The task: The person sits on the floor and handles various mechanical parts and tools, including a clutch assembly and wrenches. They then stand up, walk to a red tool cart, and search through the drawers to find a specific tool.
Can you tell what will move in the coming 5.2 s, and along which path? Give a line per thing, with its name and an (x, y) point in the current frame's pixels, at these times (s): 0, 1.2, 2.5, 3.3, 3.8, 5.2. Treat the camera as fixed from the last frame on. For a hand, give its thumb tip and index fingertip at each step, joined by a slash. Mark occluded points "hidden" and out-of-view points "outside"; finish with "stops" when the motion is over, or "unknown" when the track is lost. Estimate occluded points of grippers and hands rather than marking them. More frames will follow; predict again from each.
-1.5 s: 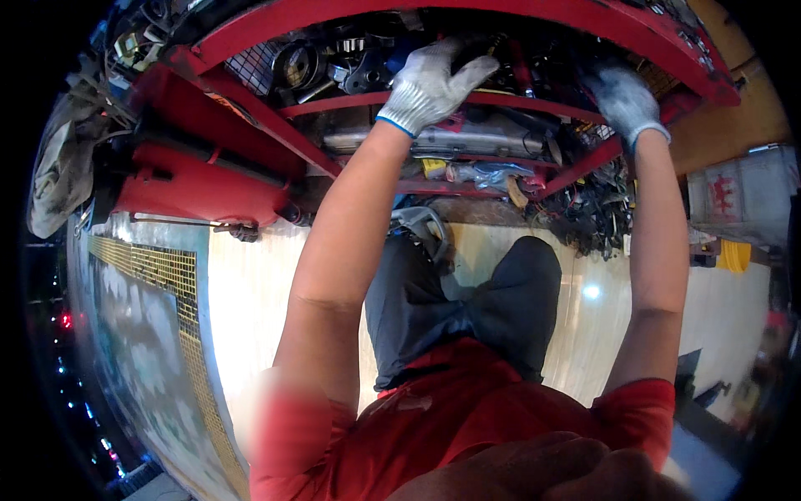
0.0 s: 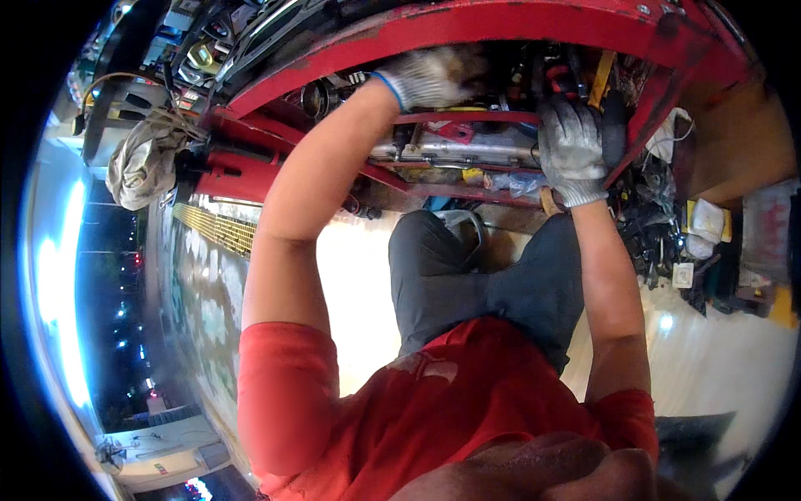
left hand: (479, 93)/(486, 72) (478, 63)/(481, 38) (505, 41)/(500, 18) (523, 44)/(521, 20) (529, 47)/(527, 24) (496, 96)/(506, 52)

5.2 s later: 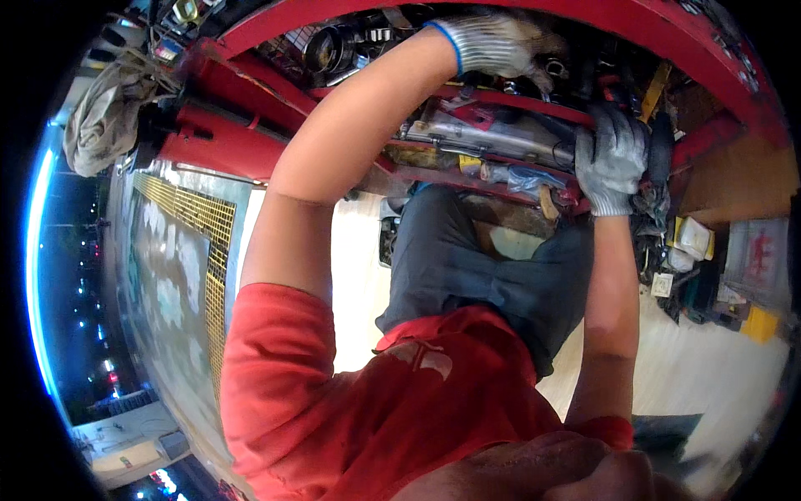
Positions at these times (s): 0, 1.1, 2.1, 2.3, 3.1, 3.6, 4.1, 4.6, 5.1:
left hand: (546, 87)/(559, 45) (562, 91)/(571, 64) (551, 46)/(577, 52) (560, 42)/(586, 46) (594, 73)/(601, 67) (597, 70)/(614, 69) (586, 72)/(600, 65) (593, 61)/(602, 57) (468, 29)/(479, 12)
right hand: (585, 130)/(594, 105) (593, 132)/(599, 109) (594, 138)/(597, 113) (593, 139)/(594, 114) (628, 169)/(628, 134) (656, 227)/(654, 201) (624, 184)/(629, 161) (632, 172)/(641, 147) (606, 178)/(609, 152)

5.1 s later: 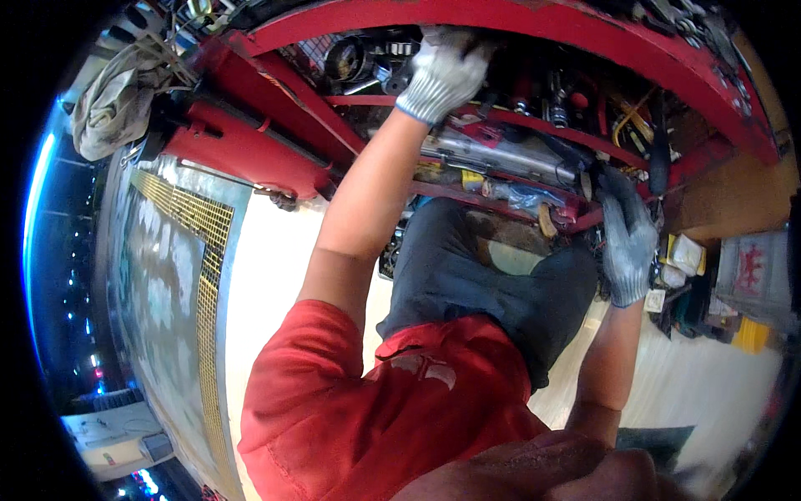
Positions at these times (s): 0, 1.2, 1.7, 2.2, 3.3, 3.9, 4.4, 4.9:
left hand: (489, 51)/(501, 36) (428, 61)/(430, 36) (421, 60)/(424, 39) (413, 46)/(419, 29) (432, 37)/(430, 38) (425, 46)/(425, 41) (424, 45)/(426, 30) (408, 59)/(406, 41)
right hand: (608, 197)/(611, 173) (570, 136)/(573, 117) (578, 125)/(578, 108) (563, 139)/(563, 99) (524, 61)/(521, 40) (484, 65)/(477, 52) (507, 88)/(507, 65) (495, 103)/(492, 76)

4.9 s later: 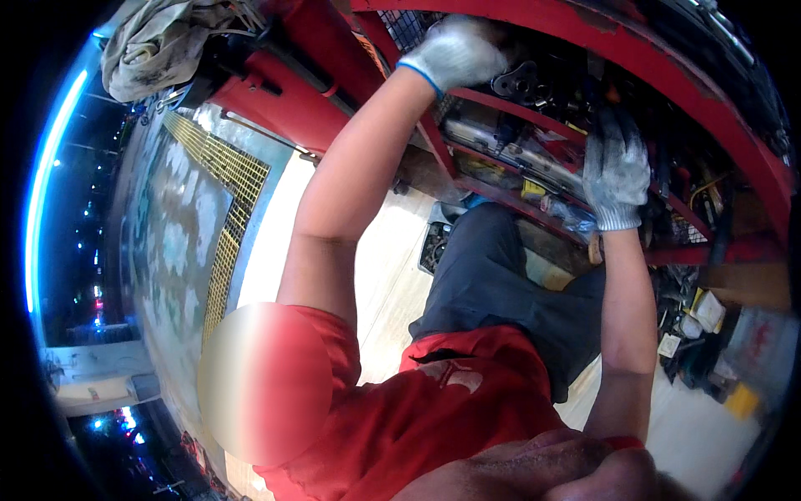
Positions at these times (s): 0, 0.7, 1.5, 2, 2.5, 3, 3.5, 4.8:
silver metal plate tool with holes: (512, 79) (485, 60) (496, 52) (503, 48) stops
left hand: (504, 59)/(503, 39) (461, 66)/(484, 54) (456, 41)/(464, 21) (477, 57)/(471, 33) (539, 86)/(554, 55) (558, 91)/(563, 63) (555, 82)/(567, 58) (576, 288)/(580, 284)
right hand: (590, 133)/(596, 105) (585, 136)/(595, 111) (584, 138)/(589, 109) (568, 139)/(580, 117) (572, 145)/(583, 121) (714, 266)/(711, 248) (717, 239)/(714, 216) (618, 266)/(629, 247)

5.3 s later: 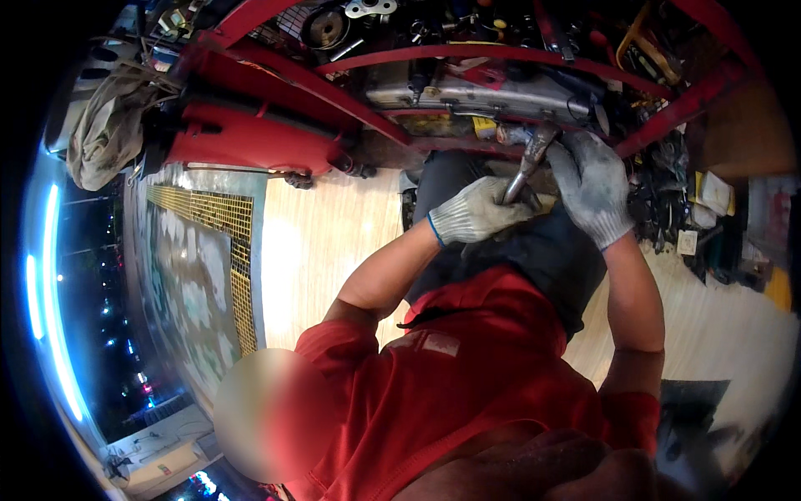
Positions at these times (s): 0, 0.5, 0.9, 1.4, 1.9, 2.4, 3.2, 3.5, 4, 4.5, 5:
steel ratchet wrench: (527, 165) (535, 182) (537, 179) (522, 198) (540, 46) hidden hidden hidden hidden hidden hidden
yellow hacksaw: (636, 44) (636, 44) (636, 44) (636, 44) (636, 44) (636, 44) (665, 65) (664, 66) (614, 20) (551, 27) (551, 27)
left hand: (534, 215)/(532, 213) (510, 204)/(500, 190) (509, 202)/(496, 192) (511, 229)/(505, 217) (549, 81)/(540, 54) outside (629, 55)/(667, 58) (625, 53)/(663, 54) (608, 29)/(626, 13) (643, 40)/(638, 22) (636, 44)/(654, 42)
right hand: (552, 152)/(559, 138) (564, 179)/(557, 166) (560, 177)/(568, 164) (549, 196)/(552, 184) (539, 229)/(543, 208) (554, 242)/(557, 229) (561, 246)/(563, 234) (558, 249)/(561, 238) (560, 248)/(565, 239) stops

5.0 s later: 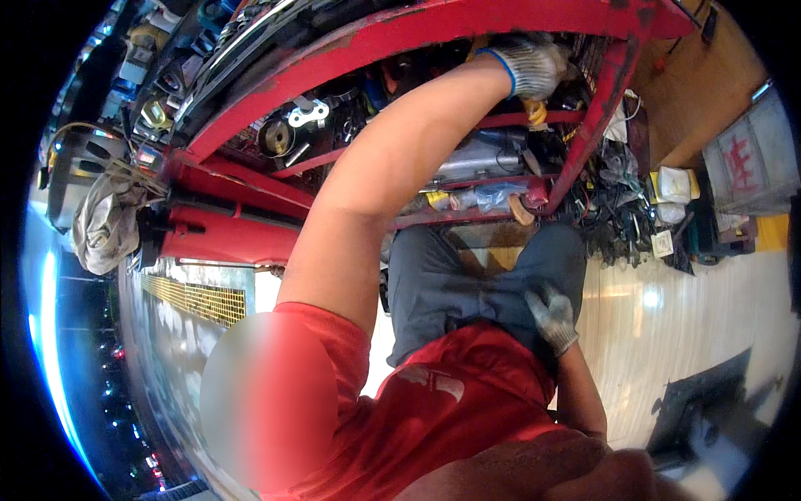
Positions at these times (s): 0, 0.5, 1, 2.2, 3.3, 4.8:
yellow plastic-wrapped tool: (536, 111) (516, 102) (542, 87) (542, 87) (542, 87) hidden
left hand: (541, 77)/(559, 67) (512, 83)/(525, 72) (524, 77)/(537, 65) (497, 59)/(507, 56) (489, 67)/(504, 58) (423, 70)/(434, 55)
right hand: (527, 294)/(533, 285) (539, 296)/(545, 288) (543, 294)/(548, 286) (547, 296)/(550, 287) (529, 219)/(546, 187) (447, 98)/(464, 67)

